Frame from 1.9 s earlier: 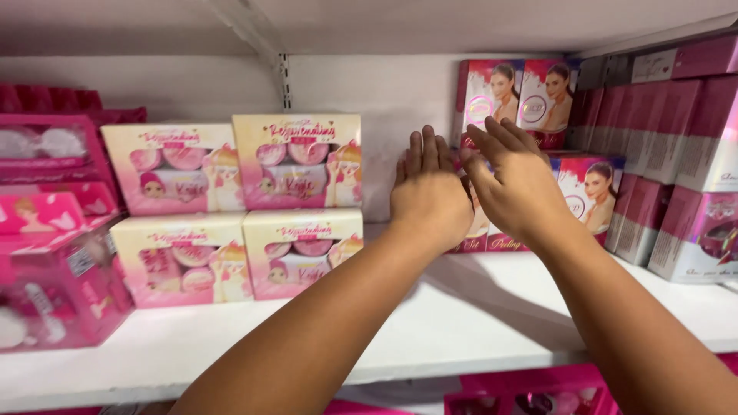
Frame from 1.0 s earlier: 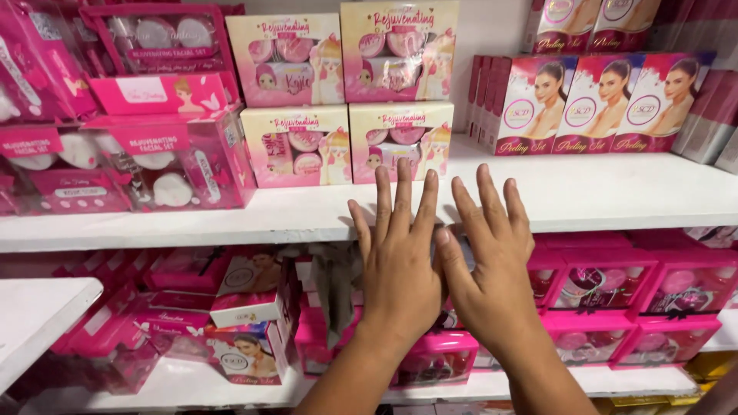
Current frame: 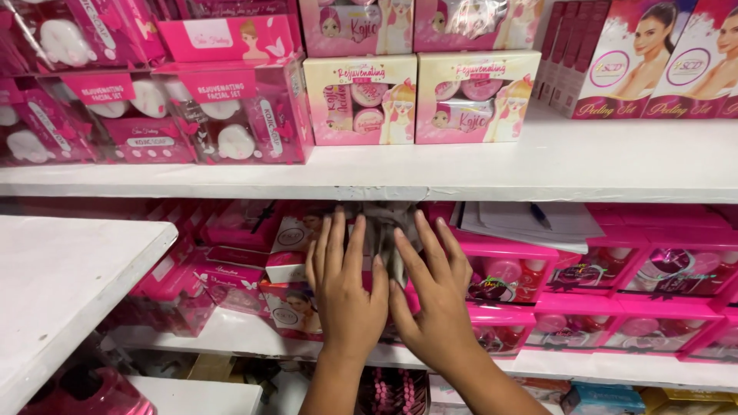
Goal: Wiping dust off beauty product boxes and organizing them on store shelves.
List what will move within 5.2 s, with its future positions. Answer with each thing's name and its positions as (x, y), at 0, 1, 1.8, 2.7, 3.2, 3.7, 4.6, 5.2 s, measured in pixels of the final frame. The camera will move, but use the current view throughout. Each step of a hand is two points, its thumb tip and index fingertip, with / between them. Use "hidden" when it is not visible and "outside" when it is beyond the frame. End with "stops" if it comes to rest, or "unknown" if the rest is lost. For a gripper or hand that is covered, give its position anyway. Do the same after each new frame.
beige cleaning cloth: (389, 231) (376, 220) (373, 226) (371, 254) (364, 286) (379, 316) (471, 317) (468, 306)
SCD peeling set box: hidden (358, 237) (361, 240) (365, 270) (381, 268) (381, 271) (403, 288) (420, 274)
left hand: (378, 258)/(360, 219) (374, 236)/(337, 210) (365, 236)/(352, 217) (347, 258)/(348, 244) (336, 268)/(360, 250) (333, 266)/(350, 258) (351, 271)/(371, 260) (424, 291)/(406, 246)
right hand: (394, 286)/(397, 235) (378, 238)/(403, 190) (382, 250)/(397, 202) (392, 315)/(394, 263) (372, 335)/(338, 289) (381, 354)/(368, 315) (460, 306)/(477, 271) (444, 315)/(470, 290)

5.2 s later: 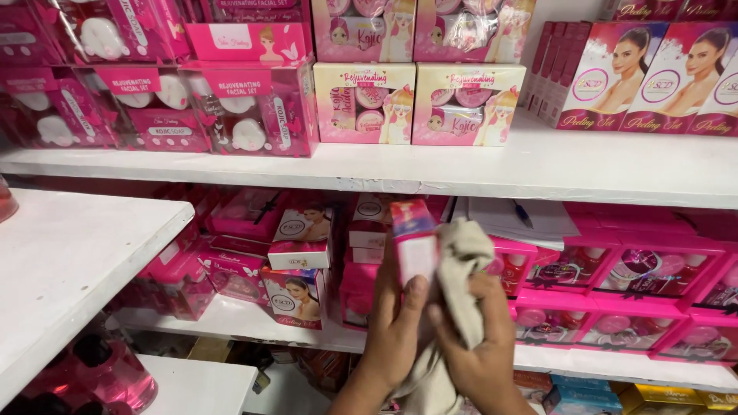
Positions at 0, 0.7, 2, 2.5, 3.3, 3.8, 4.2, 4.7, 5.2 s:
beige cleaning cloth: (458, 294) (451, 300) (404, 321) (396, 331) (359, 230) (357, 216) (376, 211) stops
SCD peeling set box: (415, 265) (386, 274) (386, 223) (347, 240) (323, 267) (340, 264) (361, 266) (429, 242) (572, 165)
left hand: (418, 280)/(403, 240) (326, 257)/(377, 236) (310, 217)/(370, 192) (280, 248)/(332, 211) (303, 240)/(322, 241) (327, 236)/(317, 228) (373, 253)/(335, 235) (407, 255)/(364, 207) (525, 207)/(499, 127)
right hand: (436, 305)/(461, 282) (436, 301)/(449, 263) (404, 337)/(415, 330) (387, 342)/(412, 327) (381, 216)/(394, 187) (359, 245)/(382, 183) (373, 297)/(375, 244) (450, 274)/(451, 212) (633, 169)/(635, 132)

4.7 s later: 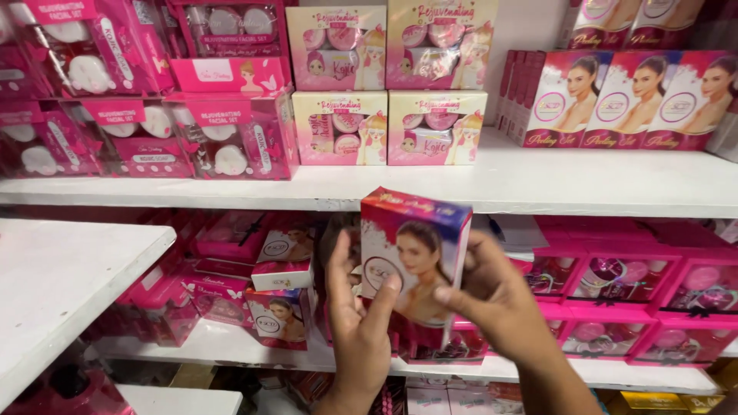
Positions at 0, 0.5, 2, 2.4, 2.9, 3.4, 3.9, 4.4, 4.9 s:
SCD peeling set box: (413, 265) (611, 172) outside outside outside outside outside stops
left hand: (392, 279)/(351, 232) (499, 231)/(472, 158) outside outside (574, 24)/(552, 1) (582, 7)/outside (591, 10)/outside (584, 24)/(552, 33) (594, 22)/(546, 27)
right hand: (432, 296)/(433, 236) (594, 195)/(595, 161) outside outside (603, 27)/outside (602, 24)/(600, 9) (591, 31)/(591, 23) (586, 37)/(580, 39) (591, 38)/(586, 43)

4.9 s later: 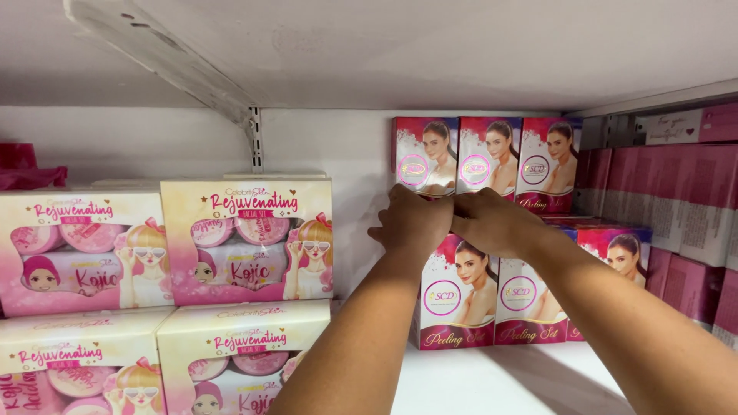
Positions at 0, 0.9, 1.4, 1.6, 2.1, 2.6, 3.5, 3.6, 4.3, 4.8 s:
SCD peeling set box: (426, 164) (402, 229) (402, 229) (402, 229) (402, 229) hidden hidden hidden hidden hidden
left hand: (447, 200)/(403, 198) (464, 283)/(435, 212) outside/(377, 360) outside outside outside outside outside outside outside
right hand: (447, 218)/(447, 217) (463, 290)/(457, 236) outside/(401, 372) outside outside unknown

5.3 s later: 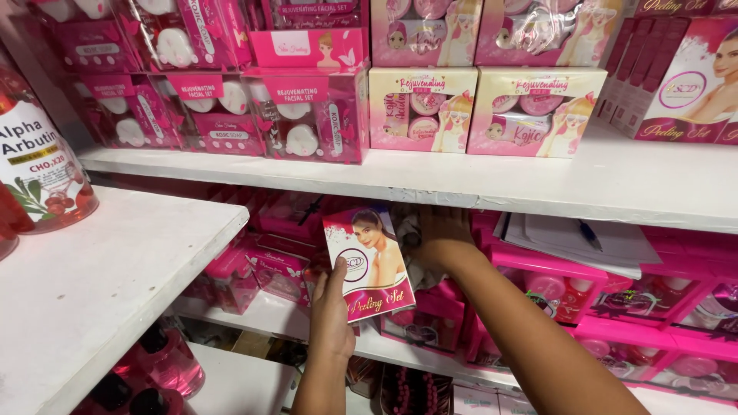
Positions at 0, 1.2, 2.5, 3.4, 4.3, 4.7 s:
beige cleaning cloth: (415, 240) (429, 285) (472, 302) (446, 267) (415, 314) (392, 320)
SCD peeling set box: (368, 262) (433, 282) (421, 278) (398, 280) (374, 259) (388, 260)
left hand: (339, 261)/(333, 266) (404, 281)/(406, 265) (393, 266)/(408, 265) (380, 270)/(410, 264) (336, 257)/(372, 245) (358, 269)/(380, 255)
right hand: (402, 252)/(422, 192) (446, 310)/(422, 247) (469, 312)/(482, 285) (455, 282)/(459, 252) (435, 317)/(434, 284) (384, 345)/(400, 289)

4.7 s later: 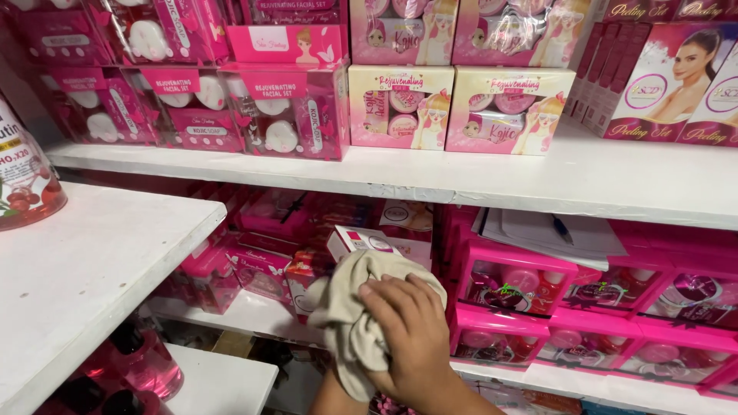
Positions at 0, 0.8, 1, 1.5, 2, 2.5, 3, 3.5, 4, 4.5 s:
beige cleaning cloth: (363, 311) (383, 246) (373, 229) (377, 229) (398, 221) (398, 221) (398, 221) (398, 221) (398, 221) hidden
SCD peeling set box: (367, 256) (333, 260) (335, 256) (346, 253) (361, 259) (388, 271) (476, 264) (623, 160) outside outside
left hand: (336, 264)/(358, 250) (319, 248)/(342, 237) (322, 244)/(338, 235) (340, 238)/(317, 236) (364, 244)/(327, 231) (402, 285)/(349, 246) (451, 275)/(421, 231) (595, 177)/(547, 126) outside outside
right hand: (357, 336)/(372, 281) (410, 256)/(411, 237) (403, 233)/(419, 231) (394, 231)/(409, 197) (398, 240)/(398, 220) (406, 268)/(419, 241) (516, 264)/(508, 219) (687, 183)/(687, 141) outside outside

